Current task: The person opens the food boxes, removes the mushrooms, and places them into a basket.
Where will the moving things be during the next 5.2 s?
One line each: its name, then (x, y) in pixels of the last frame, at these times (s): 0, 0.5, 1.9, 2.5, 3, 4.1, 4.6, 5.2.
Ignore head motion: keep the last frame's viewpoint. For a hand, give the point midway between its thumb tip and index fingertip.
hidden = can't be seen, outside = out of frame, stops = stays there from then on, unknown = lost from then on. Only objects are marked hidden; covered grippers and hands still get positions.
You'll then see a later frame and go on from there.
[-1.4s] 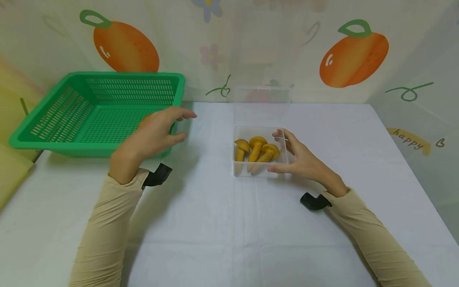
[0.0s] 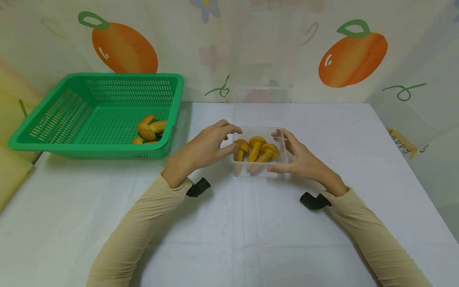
yellow-brown mushroom: (240, 152) (241, 152) (241, 147) (241, 143) (240, 143) (236, 147) (223, 141) (193, 122)
left hand: (235, 140) (241, 148) (240, 138) (237, 135) (236, 136) (230, 148) (222, 142) (191, 123)

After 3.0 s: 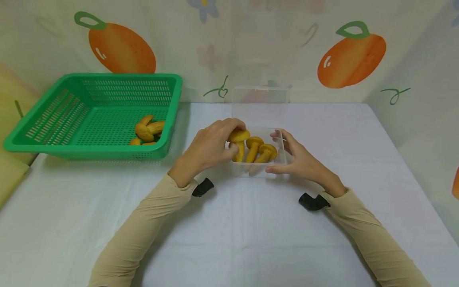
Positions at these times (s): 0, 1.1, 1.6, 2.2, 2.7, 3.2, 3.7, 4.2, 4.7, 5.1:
yellow-brown mushroom: (239, 144) (235, 148) (222, 142) (191, 123) (167, 118) (148, 120) (144, 126) (143, 132) stops
left hand: (235, 137) (229, 149) (221, 143) (190, 124) (166, 119) (145, 120) (143, 127) (152, 124) (173, 123) (194, 129)

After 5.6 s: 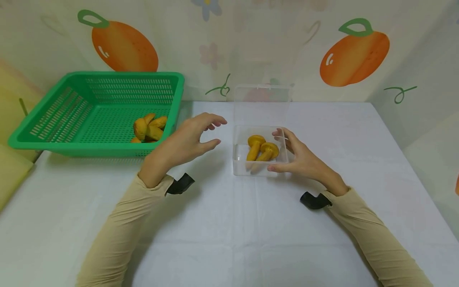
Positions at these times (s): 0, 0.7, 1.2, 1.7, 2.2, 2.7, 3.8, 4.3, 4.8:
yellow-brown mushroom: (254, 149) (254, 149) (254, 149) (254, 149) (252, 151) (247, 151) (234, 137) (233, 144) (233, 146)
left hand: (218, 133) (239, 141) (245, 142) (248, 143) (246, 145) (246, 146) (230, 129) (225, 140) (231, 148)

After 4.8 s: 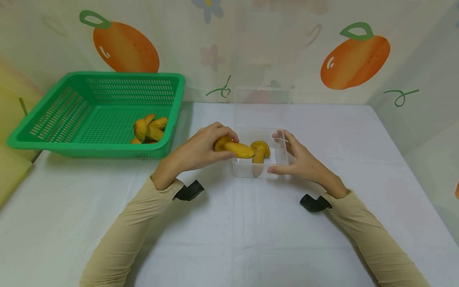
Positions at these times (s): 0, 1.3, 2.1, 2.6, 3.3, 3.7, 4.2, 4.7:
yellow-brown mushroom: (234, 147) (170, 108) (125, 107) (124, 115) (125, 129) (126, 138) stops
left hand: (231, 150) (168, 108) (120, 103) (120, 109) (153, 104) (188, 113) (222, 132) (243, 143)

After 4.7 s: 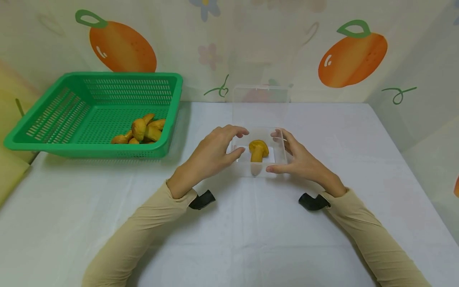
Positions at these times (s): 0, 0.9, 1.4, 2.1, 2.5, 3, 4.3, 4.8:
yellow-brown mushroom: (257, 154) (257, 154) (256, 153) (254, 152) (253, 151) (241, 145) (237, 148) (213, 128)
left hand: (241, 142) (256, 146) (253, 145) (254, 148) (253, 148) (241, 140) (234, 148) (209, 129)

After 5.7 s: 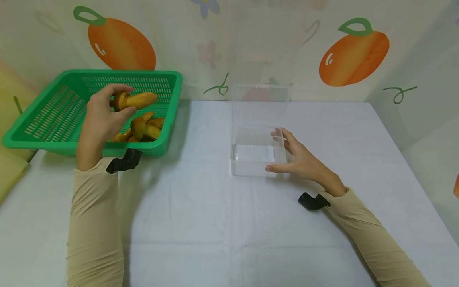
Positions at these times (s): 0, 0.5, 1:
yellow-brown mushroom: (135, 100) (125, 107) (126, 116)
left hand: (131, 99) (120, 105) (128, 105)

